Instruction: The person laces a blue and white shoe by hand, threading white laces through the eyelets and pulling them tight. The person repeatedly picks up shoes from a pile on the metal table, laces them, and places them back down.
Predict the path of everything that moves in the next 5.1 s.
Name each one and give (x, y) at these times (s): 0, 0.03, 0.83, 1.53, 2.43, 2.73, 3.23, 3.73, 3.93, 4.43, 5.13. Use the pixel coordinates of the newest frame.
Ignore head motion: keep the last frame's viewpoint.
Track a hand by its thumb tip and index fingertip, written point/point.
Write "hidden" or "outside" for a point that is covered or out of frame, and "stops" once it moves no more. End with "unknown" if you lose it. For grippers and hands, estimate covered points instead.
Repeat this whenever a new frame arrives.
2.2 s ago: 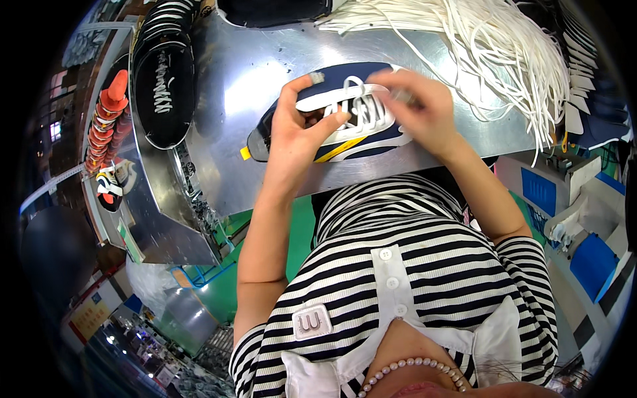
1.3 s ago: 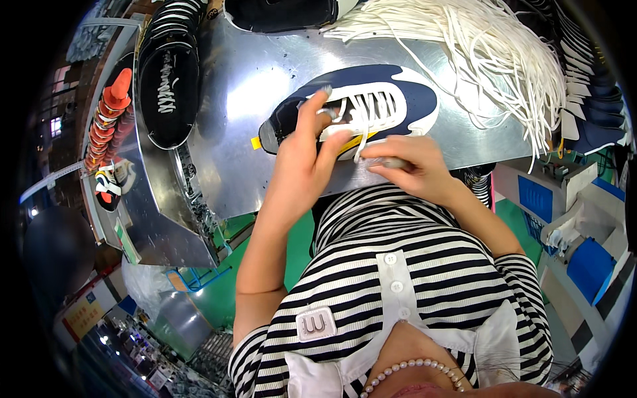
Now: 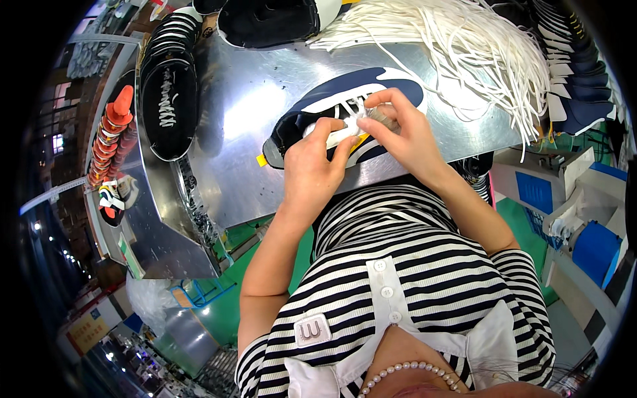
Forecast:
blue and white shoe upper: (343, 113) (344, 113) (345, 123) (341, 135) (162, 117) (174, 140) stops
blue and white shoe upper: (277, 20) (277, 20) (277, 20) (277, 20) (277, 20) (277, 20) (193, 51) (296, 122) (287, 138) (307, 109) (301, 121)
lacing awl: (383, 117) (381, 119) (390, 104) (397, 92) (383, 32) (386, 41) (431, 103) (386, 118) (349, 99) (354, 107) hidden
white shoelace: (353, 111) (354, 111) (367, 118) (366, 132) (154, 125) (168, 143) stops
white shoelace: hidden hidden hidden hidden hidden (364, 34) (400, 105) (360, 114) (340, 118) (334, 107) (336, 139)
left hand: (355, 138)/(341, 125) (355, 137)/(341, 125) (355, 153)/(353, 135) (310, 195)/(283, 182) (189, 79)/(167, 80) (238, 51)/(218, 47) (152, 89)/(133, 93) (280, 138)/(271, 126) (285, 131)/(271, 135) (298, 92)/(332, 99) (321, 117)/(327, 116)
right hand: (363, 123)/(368, 115) (365, 125)/(370, 116) (403, 119)/(402, 119) (381, 95)/(383, 84) (375, 33)/(377, 27) (367, 50)/(366, 47) (413, 117)/(412, 111) (369, 128)/(367, 128) (330, 103)/(327, 103) (332, 113)/(332, 118) (345, 118)/(346, 111)

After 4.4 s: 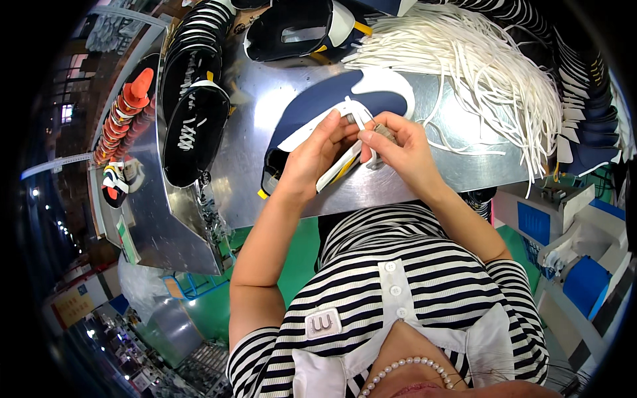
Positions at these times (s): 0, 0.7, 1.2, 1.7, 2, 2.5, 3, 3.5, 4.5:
blue and white shoe upper: (333, 124) (325, 138) (317, 167) (325, 143) (321, 140) (277, 100) (334, 139) (331, 136) (348, 135)
lacing awl: (383, 132) hidden hidden (404, 110) (413, 90) (382, 177) (421, 153) (374, 97) (383, 147)
white shoelace: (364, 129) (364, 161) (369, 178) (353, 164) (351, 154) (312, 123) (392, 157) (372, 130) (374, 118)
left hand: (331, 109)/(359, 118) (350, 136)/(354, 136) (351, 150)/(357, 138) (325, 136)/(332, 136) (333, 165)/(330, 146) (267, 127)/(256, 117) (342, 154)/(337, 146) (364, 137)/(352, 139) (367, 145)/(360, 138)
right hand: (363, 135)/(361, 139) (375, 143)/(375, 135) (358, 142)/(367, 128) (373, 131)/(383, 101) (379, 99)/(383, 91) (369, 185)/(372, 179) (395, 164)/(393, 154) (353, 102)/(358, 89) (385, 148)/(392, 145)

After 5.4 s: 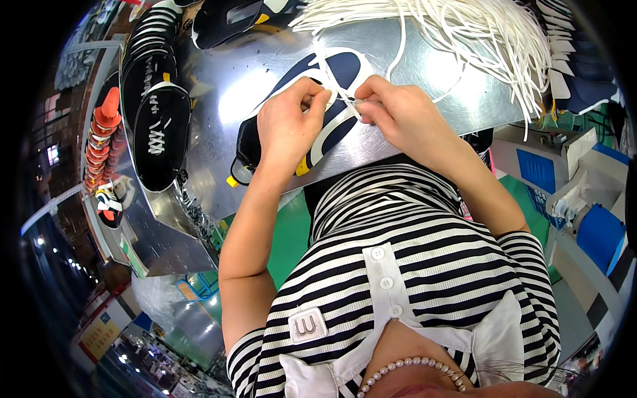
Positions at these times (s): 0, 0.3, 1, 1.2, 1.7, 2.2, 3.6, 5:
blue and white shoe upper: (304, 109) (304, 106) (289, 98) (284, 94) (295, 94) (295, 88) (275, 126) (282, 120)
lacing awl: (358, 101) (351, 101) (397, 41) (382, 48) (384, 52) (388, 57) (321, 94) (298, 81)
white shoelace: (336, 88) (328, 73) (346, 126) (324, 123) (328, 105) (320, 110) (325, 129) (328, 125)
left hand: (327, 94)/(320, 98) (326, 97)/(318, 99) (313, 129)/(320, 116) (300, 113)/(309, 113) (298, 95)/(300, 97) (258, 104)/(258, 98) (286, 103)/(300, 121) (304, 114)/(298, 102)
right hand: (360, 107)/(364, 100) (355, 103)/(359, 100) (372, 53)/(378, 39) (349, 75)/(360, 49) (351, 65)/(366, 46) (355, 63)/(367, 49) (307, 108)/(309, 87) (303, 86)/(304, 75)

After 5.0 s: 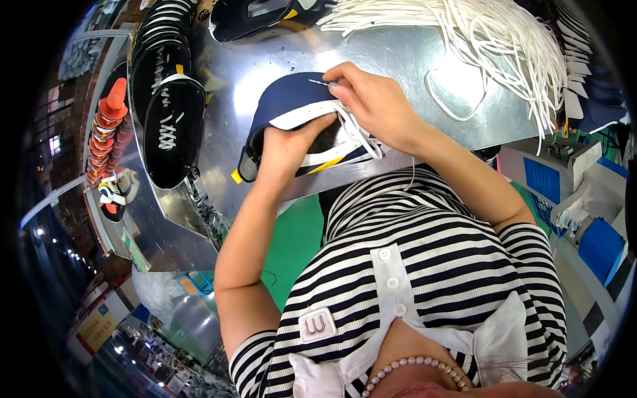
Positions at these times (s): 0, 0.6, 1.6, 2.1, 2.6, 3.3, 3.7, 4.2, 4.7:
blue and white shoe upper: (309, 122) (317, 127) (323, 125) (316, 130) (319, 139) (321, 134) (322, 125) (328, 105) (324, 98)
lacing awl: (328, 84) (344, 64) (341, 105) (340, 127) (346, 104) (363, 121) (369, 110) (399, 99) (389, 104)
white shoelace: (356, 131) (346, 122) (339, 124) (345, 147) (351, 140) (344, 144) (346, 131) (350, 94) (359, 98)
left hand: (332, 118)/(324, 104) (326, 164)/(324, 157) (348, 153)/(333, 146) (343, 157)/(332, 157) (346, 157)/(299, 121) (323, 137)/(300, 121) (322, 133)/(301, 112) (343, 151)/(313, 116) (351, 124)/(341, 118)
right hand: (334, 89)/(334, 78) (342, 72)/(341, 63) (346, 143)/(352, 134) (345, 138)/(340, 127) (328, 121)/(326, 114) (350, 132)/(354, 125) (364, 126)/(371, 108) (382, 107)/(383, 94) (367, 114)/(368, 107)

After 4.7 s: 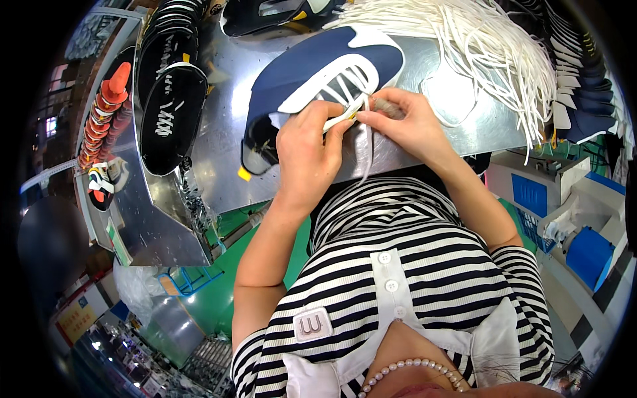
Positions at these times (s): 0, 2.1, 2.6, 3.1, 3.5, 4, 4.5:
blue and white shoe upper: (323, 95) (322, 103) (329, 110) (310, 124) (316, 122) (319, 119) (323, 117)
lacing awl: (384, 107) (334, 111) (338, 97) (341, 85) (377, 99) (371, 96) (366, 94)
white shoelace: (356, 99) (346, 124) (371, 98) (343, 121) (347, 119) (337, 134) (351, 123)
left hand: (347, 122)/(338, 115) (343, 138)/(341, 132) (345, 140)/(341, 132) (327, 111)/(297, 99) (331, 113)/(303, 102) (327, 120)/(309, 107) (329, 113)/(293, 88)
right hand: (362, 115)/(364, 109) (363, 120)/(349, 107) outside (326, 97)/(323, 92) (351, 101)/(355, 93) (336, 116)/(338, 105) (352, 100)/(352, 90)

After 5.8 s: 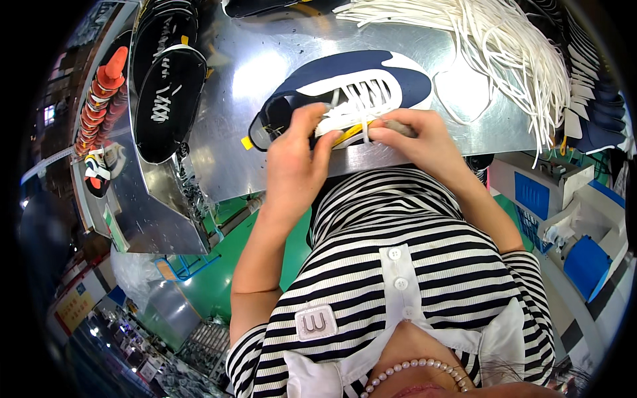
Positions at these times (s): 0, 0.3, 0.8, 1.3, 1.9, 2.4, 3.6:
lacing awl: (397, 127) (389, 101) (393, 122) (378, 102) (373, 117) (385, 118) (381, 94)
white shoelace: (363, 101) (355, 91) (357, 88) (348, 89) (356, 87) (358, 90) (350, 90)
left hand: (335, 129)/(321, 108) (340, 123)/(327, 108) (348, 116)/(331, 105) (351, 120)/(332, 108) (349, 122)/(340, 109) stops
right hand: (374, 131)/(376, 127) (357, 107)/(361, 108) (371, 122)/(374, 110) (350, 105)/(352, 102) (368, 122)/(376, 122) (378, 125)/(375, 118) (354, 97)/(354, 94)

